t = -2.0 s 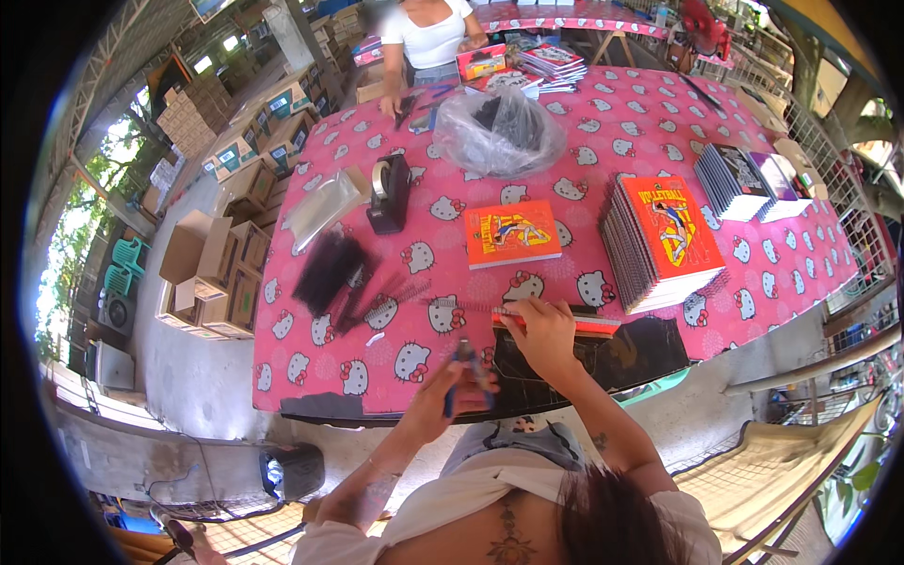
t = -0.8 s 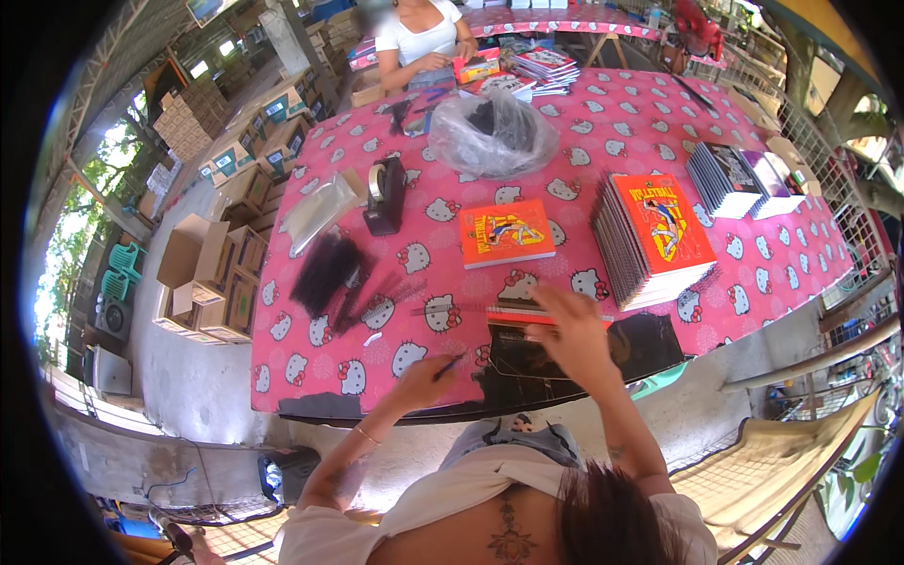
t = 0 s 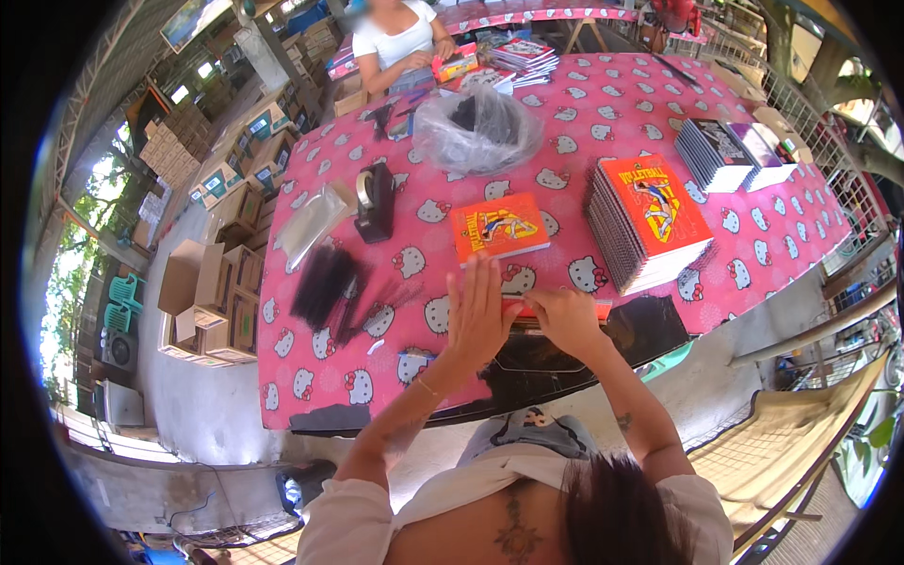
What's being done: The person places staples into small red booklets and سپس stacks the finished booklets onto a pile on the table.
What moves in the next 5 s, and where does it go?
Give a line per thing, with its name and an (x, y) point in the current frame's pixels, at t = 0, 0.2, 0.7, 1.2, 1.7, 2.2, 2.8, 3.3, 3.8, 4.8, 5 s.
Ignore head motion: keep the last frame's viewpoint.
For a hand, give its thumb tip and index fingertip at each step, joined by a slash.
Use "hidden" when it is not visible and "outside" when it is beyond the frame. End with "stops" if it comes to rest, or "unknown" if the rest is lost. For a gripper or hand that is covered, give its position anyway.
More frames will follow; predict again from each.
red volleyball booklet: (544, 311) (540, 309) (538, 308) (551, 305) (544, 309) (543, 308) (518, 307) (527, 309) (564, 303) (661, 196) (657, 197)
black spiral binding coil: (469, 295) (475, 292) (479, 293) (487, 291) (488, 294) (488, 298) (509, 299) (516, 301) (556, 284) hidden hidden
left hand: (522, 325)/(495, 280) (524, 347)/(502, 303) (530, 348)/(519, 303) (538, 342)/(530, 295) (551, 327)/(541, 277) (562, 317)/(542, 265) (573, 342)/(566, 292) (570, 313)/(566, 306) (552, 292)/(554, 277) (514, 239)/(518, 225) (484, 259)/(491, 249)
right hand: (533, 305)/(533, 303) (531, 303)/(529, 299) (547, 310)/(538, 299) (566, 312)/(564, 275) (560, 316)/(559, 303) (561, 322)/(555, 306) (562, 324)/(557, 307) (586, 314)/(579, 302) (591, 308)/(609, 283) (625, 241)/(640, 211) (630, 238)/(642, 208)

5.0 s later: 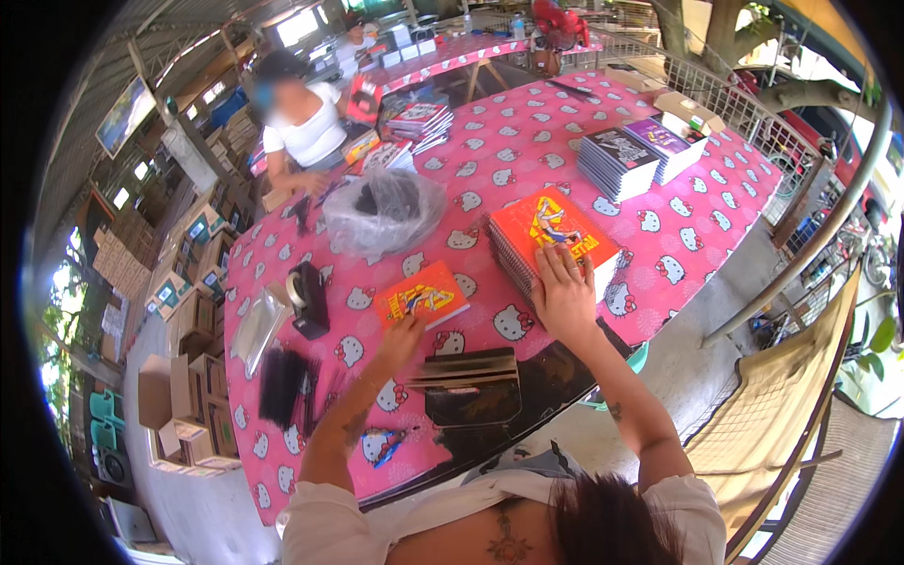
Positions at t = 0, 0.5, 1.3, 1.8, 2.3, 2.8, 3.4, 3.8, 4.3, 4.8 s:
red volleyball booklet: (422, 298) (498, 347) (478, 364) (474, 364) (475, 364) (476, 363) (478, 365) (478, 363) (471, 367) (471, 365)
black spiral binding coil: hidden hidden (333, 391) (379, 386) (378, 384) (380, 381) (397, 378) (392, 376) (396, 375) (405, 368)
left hand: (417, 332)/(421, 322) (455, 340)/(465, 321) (383, 382)/(374, 368) (401, 381)/(400, 372) (408, 380)/(406, 374) (413, 380)/(410, 373) (406, 372)/(402, 363) (408, 372)/(407, 365) (421, 377)/(418, 365) (428, 373)/(423, 358)
right hand: (537, 281)/(542, 250) (527, 357)/(528, 336) (507, 371)/(516, 334) (434, 374)/(428, 365) (428, 370)/(427, 365) (427, 371)/(427, 366) (429, 374)/(427, 366) (421, 376)/(419, 366) (452, 378)/(442, 363) (459, 365)/(453, 360)

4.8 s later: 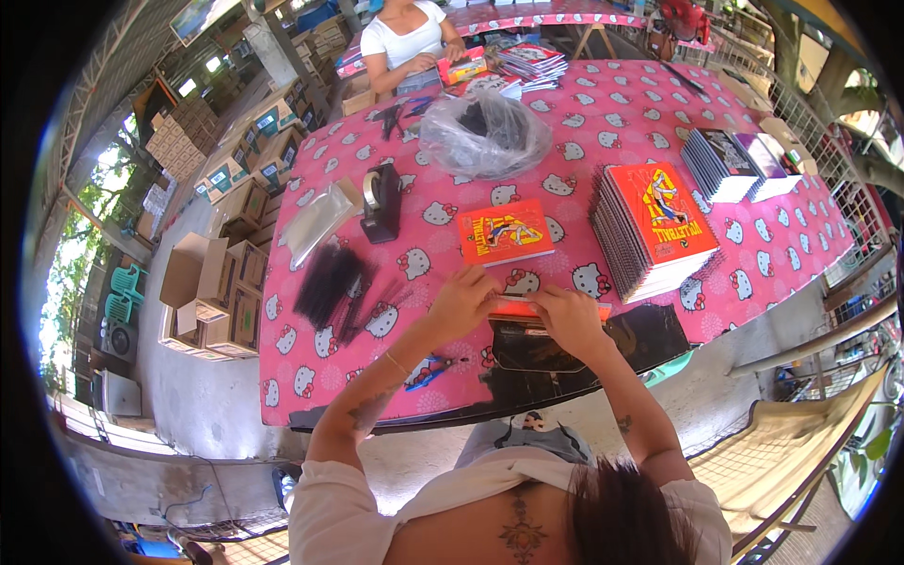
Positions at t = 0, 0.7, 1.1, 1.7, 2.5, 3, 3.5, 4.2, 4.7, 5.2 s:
red volleyball booklet: (549, 309) (553, 309) (552, 309) (560, 313) (547, 312) (532, 308) (541, 312) (562, 314) (666, 211) (663, 211)
black spiral binding coil: (477, 294) (480, 296) (486, 292) (497, 302) (506, 294) (521, 296) (528, 304) (545, 305) hidden hidden
left hand: (501, 305)/(499, 289) (521, 315)/(500, 269) (541, 326)/(524, 277) (555, 342)/(551, 298) (568, 334)/(557, 284) (577, 329)/(569, 278) (576, 331)/(571, 290) (557, 308)/(569, 296) (628, 244)/(653, 239) (490, 269)/(500, 256)
right hand: (536, 306)/(532, 299) (542, 309)/(537, 297) (559, 307)/(552, 298) (581, 328)/(586, 294) (565, 324)/(560, 309) (563, 331)/(557, 312) (579, 330)/(577, 311) (587, 315)/(598, 305) (697, 258)/(707, 230) (718, 306)/(727, 288)

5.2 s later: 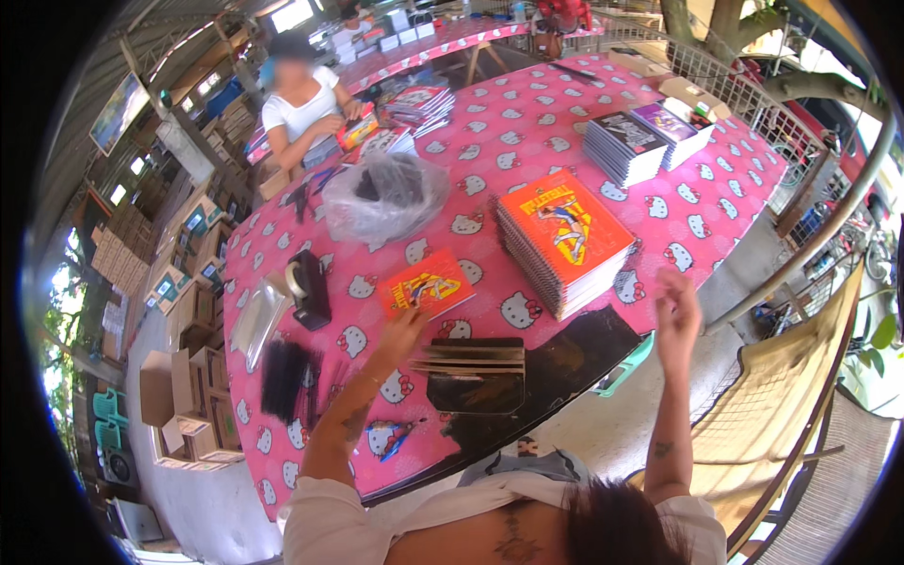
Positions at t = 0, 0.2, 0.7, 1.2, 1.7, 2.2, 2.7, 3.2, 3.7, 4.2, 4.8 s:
red volleyball booklet: (427, 288) (425, 291) (502, 347) (474, 358) (489, 353) stops
black spiral binding coil: hidden hidden hidden hidden hidden (321, 369) (404, 374) (405, 369) (408, 364) stops
left hand: (426, 326)/(431, 311) (412, 316)/(417, 301) (454, 338)/(473, 321) (441, 367)/(436, 352) (351, 374)/(347, 368) (328, 380)/(321, 371) (428, 373)/(427, 362) (426, 372)/(422, 363) (429, 369)/(424, 363) (431, 368)/(427, 362) (424, 363)/(420, 355)
right hand: (649, 297)/(654, 277) (539, 346)/(535, 321) (534, 356)/(535, 342) (506, 374)/(517, 339) (524, 356)/(537, 314) (451, 359)/(445, 347) (447, 360)/(445, 353) (447, 360)/(446, 352) (446, 359)/(445, 350) stops

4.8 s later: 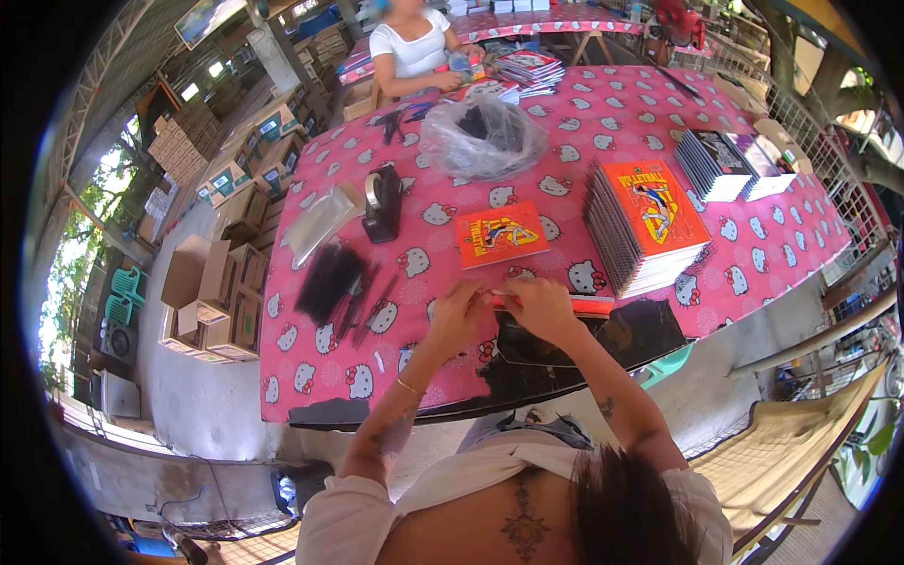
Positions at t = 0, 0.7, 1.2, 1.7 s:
right hand: (507, 298)/(502, 289) (506, 288)/(507, 286) (503, 294)/(504, 286) (527, 299)/(518, 288)

